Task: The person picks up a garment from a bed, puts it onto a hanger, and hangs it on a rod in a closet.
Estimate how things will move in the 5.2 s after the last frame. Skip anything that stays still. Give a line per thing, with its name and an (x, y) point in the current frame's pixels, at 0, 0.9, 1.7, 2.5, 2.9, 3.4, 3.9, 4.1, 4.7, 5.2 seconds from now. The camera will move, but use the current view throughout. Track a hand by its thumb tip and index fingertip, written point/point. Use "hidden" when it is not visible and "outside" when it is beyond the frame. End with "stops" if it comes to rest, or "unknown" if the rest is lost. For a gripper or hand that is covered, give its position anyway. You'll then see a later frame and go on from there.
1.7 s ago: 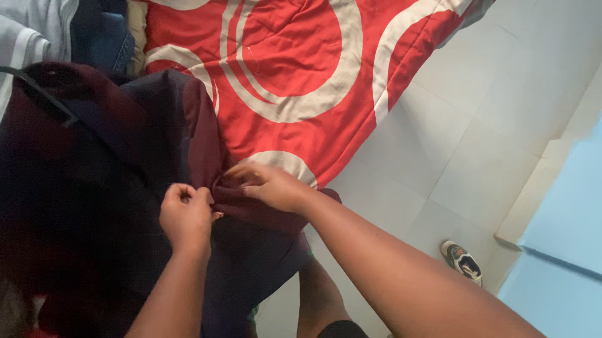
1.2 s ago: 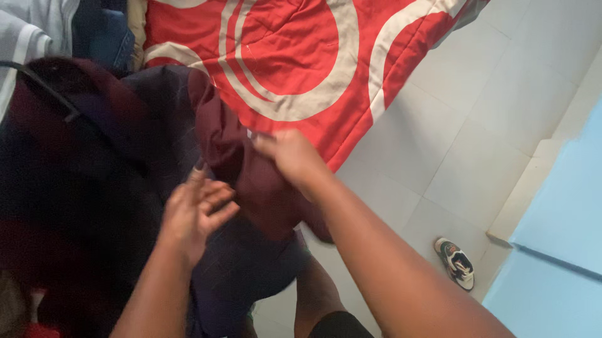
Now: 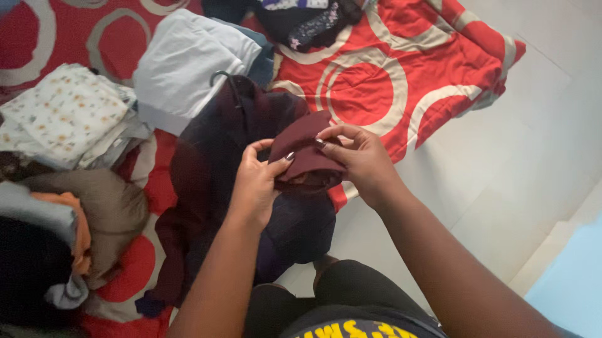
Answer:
navy and maroon blazer on a hanger: (240, 183) (232, 210) (227, 197) (226, 199) (231, 197) (238, 196) (245, 178) (246, 178) (253, 169) (250, 182)
left hand: (285, 156)/(276, 141) (253, 148)/(267, 159) (270, 141)/(283, 138) (258, 142)/(268, 139) (253, 147)/(268, 137) (240, 143)/(255, 134) (231, 163)/(226, 160) (213, 156)/(189, 144) (220, 136)/(199, 121) (215, 154)/(212, 143)
right hand: (323, 142)/(322, 126) (287, 145)/(287, 128) (296, 145)/(283, 141) (284, 128)/(291, 128) (304, 172)/(290, 134) (290, 147)/(285, 137) (268, 183)/(264, 159) (253, 172)/(244, 157) (239, 133)/(241, 109) (246, 141)/(238, 127)

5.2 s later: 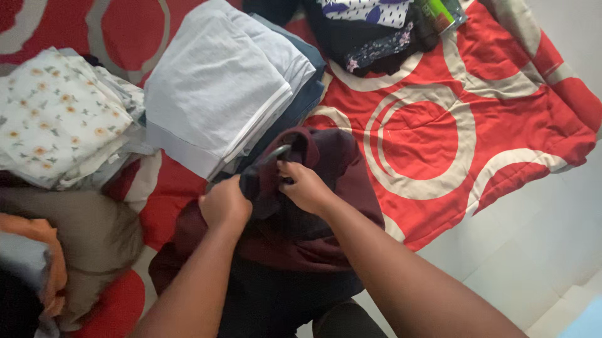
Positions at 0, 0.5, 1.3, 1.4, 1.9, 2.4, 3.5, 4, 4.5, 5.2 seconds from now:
navy and maroon blazer on a hanger: (277, 239) (269, 280) outside outside outside outside outside outside outside outside
left hand: (239, 198)/(236, 181) (154, 246)/(154, 220) outside outside outside outside outside outside outside outside
right hand: (279, 187)/(271, 166) (285, 223)/(288, 179) outside outside outside outside outside outside outside outside

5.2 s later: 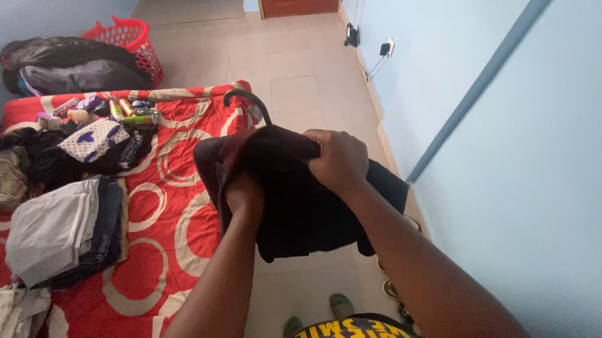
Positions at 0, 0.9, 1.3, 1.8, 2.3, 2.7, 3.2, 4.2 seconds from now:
navy and maroon blazer on a hanger: (292, 197) (303, 197) (306, 196) (316, 195) (312, 185) (300, 180) (299, 181) (234, 230)
left hand: (252, 174)/(244, 181) (280, 148)/(264, 151) (263, 163)/(243, 164) (276, 146)/(260, 142) (279, 150)/(267, 150) (294, 128)/(272, 129) (283, 136)/(263, 141) (199, 216)/(181, 225)
right hand: (309, 154)/(300, 138) (314, 157)/(308, 144) (322, 161)/(311, 148) (325, 153)/(328, 140) (316, 143)/(323, 121) (320, 151)/(349, 132) (320, 121)/(342, 110) (216, 196)/(215, 171)

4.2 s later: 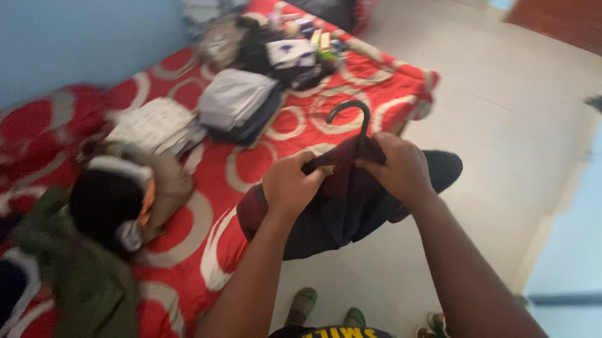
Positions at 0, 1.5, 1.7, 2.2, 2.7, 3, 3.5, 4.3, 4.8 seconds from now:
navy and maroon blazer on a hanger: (346, 202) outside outside outside outside outside (1, 310) (166, 270) (251, 244)
navy and white shirts on a hanger: (9, 277) (9, 277) (9, 277) outside outside outside outside outside (55, 252)
left hand: (333, 171)/(315, 166) outside outside outside outside outside outside (25, 215)/(8, 230) (181, 175)/(152, 169)
right hand: (355, 166)/(369, 146) outside outside outside outside outside outside (170, 212)/(191, 199) (252, 204)/(270, 193)

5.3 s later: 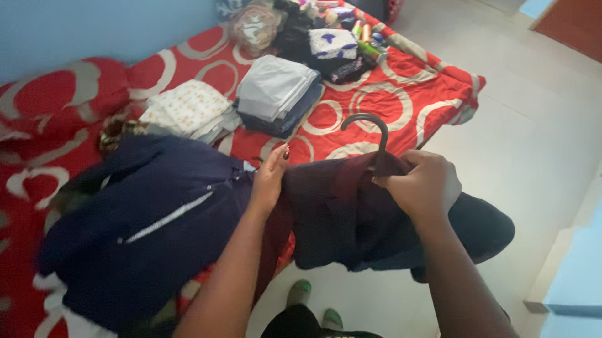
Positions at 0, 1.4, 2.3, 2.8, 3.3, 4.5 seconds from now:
navy and maroon blazer on a hanger: (376, 221) outside outside outside outside outside
left hand: (285, 157)/(286, 147) outside outside outside outside outside
right hand: (375, 182)/(399, 179) outside outside outside outside outside

